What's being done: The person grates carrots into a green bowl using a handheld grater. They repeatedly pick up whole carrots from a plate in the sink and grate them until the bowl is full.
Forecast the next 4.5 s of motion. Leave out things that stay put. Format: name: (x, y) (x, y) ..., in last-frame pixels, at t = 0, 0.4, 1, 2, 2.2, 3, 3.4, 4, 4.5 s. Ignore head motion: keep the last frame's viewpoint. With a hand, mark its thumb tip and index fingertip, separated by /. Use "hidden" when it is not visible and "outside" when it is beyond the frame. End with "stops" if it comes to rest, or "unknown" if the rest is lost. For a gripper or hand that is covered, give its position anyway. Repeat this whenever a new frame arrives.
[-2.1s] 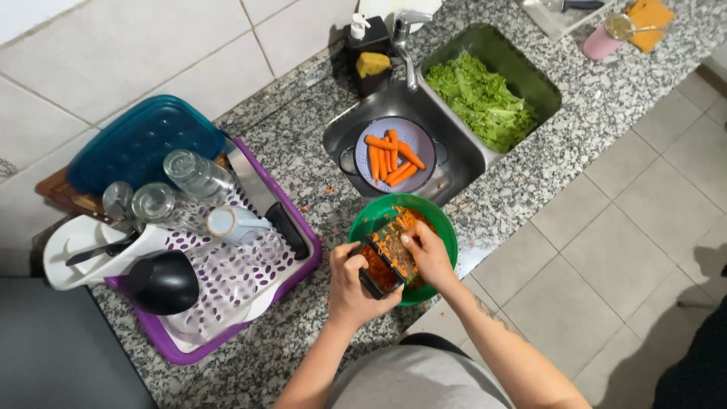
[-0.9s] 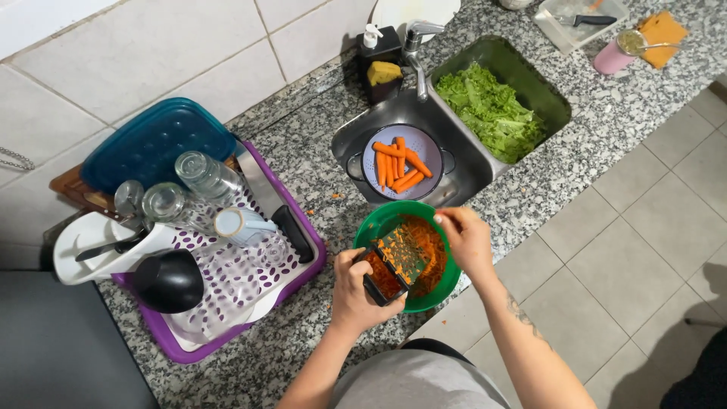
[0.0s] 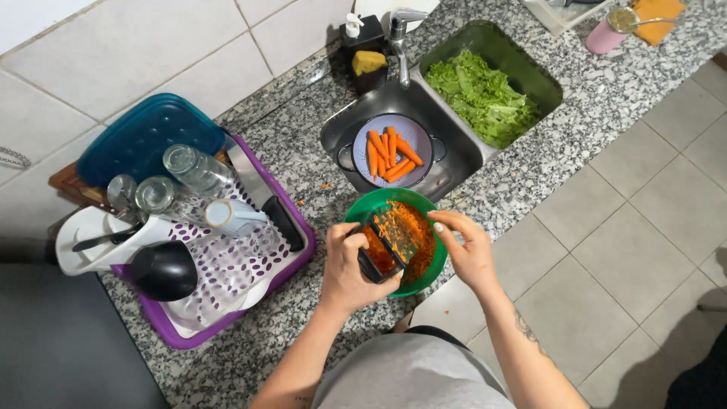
box grater with black handle: (384, 244) (396, 232) (358, 235) (330, 228) (337, 228) (329, 227) (333, 227) (342, 235) (367, 253)
left hand: (395, 271)/(364, 252) (413, 262)/(383, 225) (371, 263)/(331, 231) (347, 254)/(299, 232) (354, 257)/(307, 229) (345, 255)/(296, 232) (353, 256)/(303, 232) (356, 268)/(311, 241) (379, 284)/(353, 253)
right hand: (436, 224)/(429, 216) (458, 231)/(454, 223) (398, 259)/(399, 213) (412, 252)/(408, 233) (383, 257)/(382, 253) (404, 238)/(399, 216) (384, 279)/(373, 271) (413, 249)/(420, 255) (420, 258)/(407, 236)

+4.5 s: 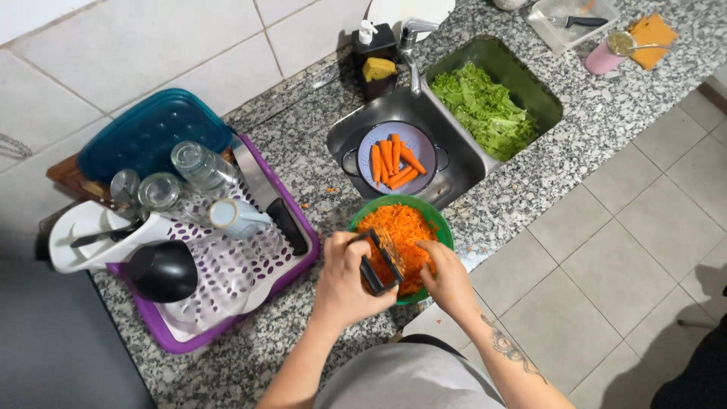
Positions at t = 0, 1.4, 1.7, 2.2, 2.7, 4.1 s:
peeled carrot: (412, 159) (432, 186) (418, 252) (407, 251) (401, 255) (399, 235)
left hand: (390, 291)/(367, 259) (398, 290)/(370, 264) (395, 298)/(366, 278) (389, 297)/(359, 277) (398, 293)/(367, 276) (396, 288)/(365, 273)
right hand: (427, 266)/(416, 243) (452, 179)/(440, 188) (420, 250)/(425, 249) (410, 246)/(427, 259) (404, 252)/(424, 264) (401, 234)/(412, 242)

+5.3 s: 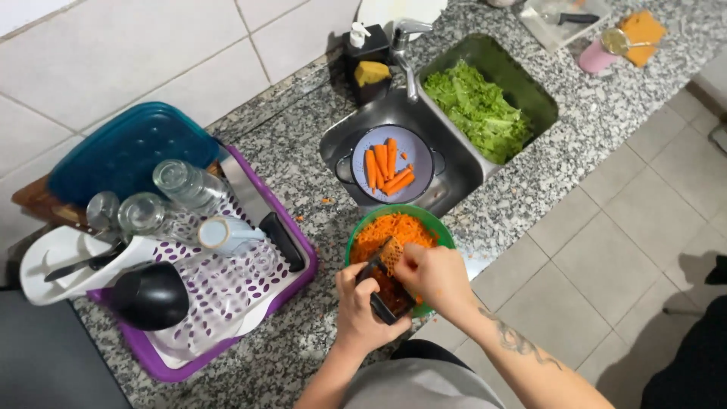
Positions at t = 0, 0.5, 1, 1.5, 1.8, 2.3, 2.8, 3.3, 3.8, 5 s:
peeled carrot: hidden hidden hidden hidden (409, 244) (427, 254) (428, 276) (422, 284) (414, 263) hidden
right hand: (408, 263)/(424, 272) (411, 253)/(423, 257) (411, 251)/(425, 256) (406, 263)/(421, 270) (412, 239)/(428, 250) (426, 257)/(428, 242) (431, 279)/(430, 266) (420, 278)/(435, 288) (416, 262)/(429, 267) (410, 249)/(423, 262)

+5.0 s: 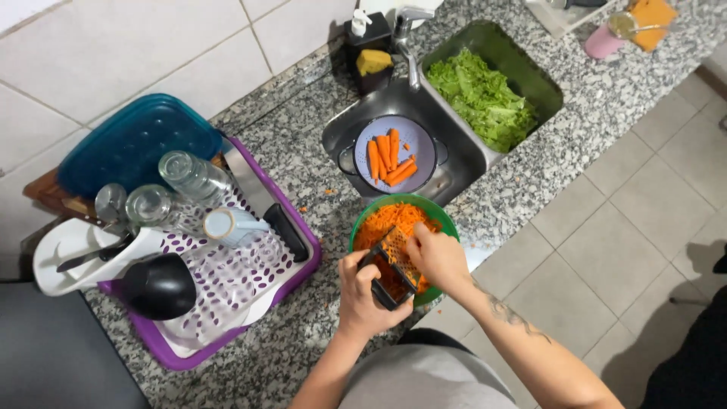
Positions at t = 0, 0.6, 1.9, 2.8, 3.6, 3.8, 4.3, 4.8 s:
peeled carrot: hidden hidden hidden (440, 245) (408, 254) (412, 245) (408, 245) (399, 253)
right hand: (412, 237)/(425, 249) (412, 239)/(425, 248) (407, 242)/(418, 246) (428, 245)/(437, 239) (406, 237)/(419, 247) (414, 230)/(425, 238) (403, 234)/(413, 240) (398, 240)/(409, 248)

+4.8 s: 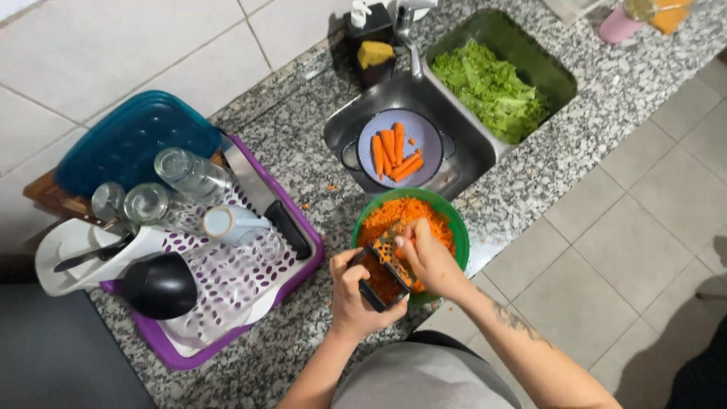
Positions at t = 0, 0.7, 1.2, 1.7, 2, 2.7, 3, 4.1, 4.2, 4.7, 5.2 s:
peeled carrot: (401, 251) (426, 234) (420, 251) (409, 262) (410, 256) hidden hidden hidden hidden hidden hidden
right hand: (400, 237)/(411, 245) (416, 238)/(422, 231) (419, 250)/(418, 243) (412, 254)/(416, 261) (411, 247)/(419, 255) (405, 235)/(410, 233) (398, 236)/(406, 236) (412, 237)/(421, 243) (409, 246)/(415, 245) (418, 243)/(428, 254) (414, 240)/(426, 258)

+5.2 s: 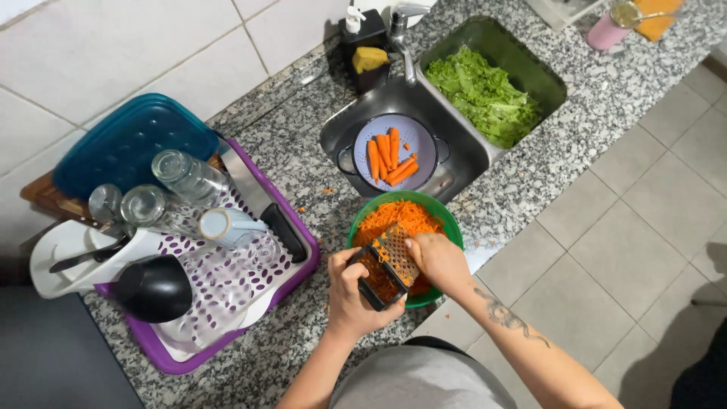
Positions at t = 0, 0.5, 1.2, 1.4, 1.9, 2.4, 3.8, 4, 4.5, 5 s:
right hand: (407, 240)/(419, 258) (405, 244)/(412, 250) (395, 247)/(402, 253) (393, 251)/(402, 263) (409, 242)/(411, 245) (416, 228)/(420, 226) (401, 228)/(418, 243) (402, 230)/(422, 245) (395, 240)/(411, 257) (401, 241)/(413, 255)

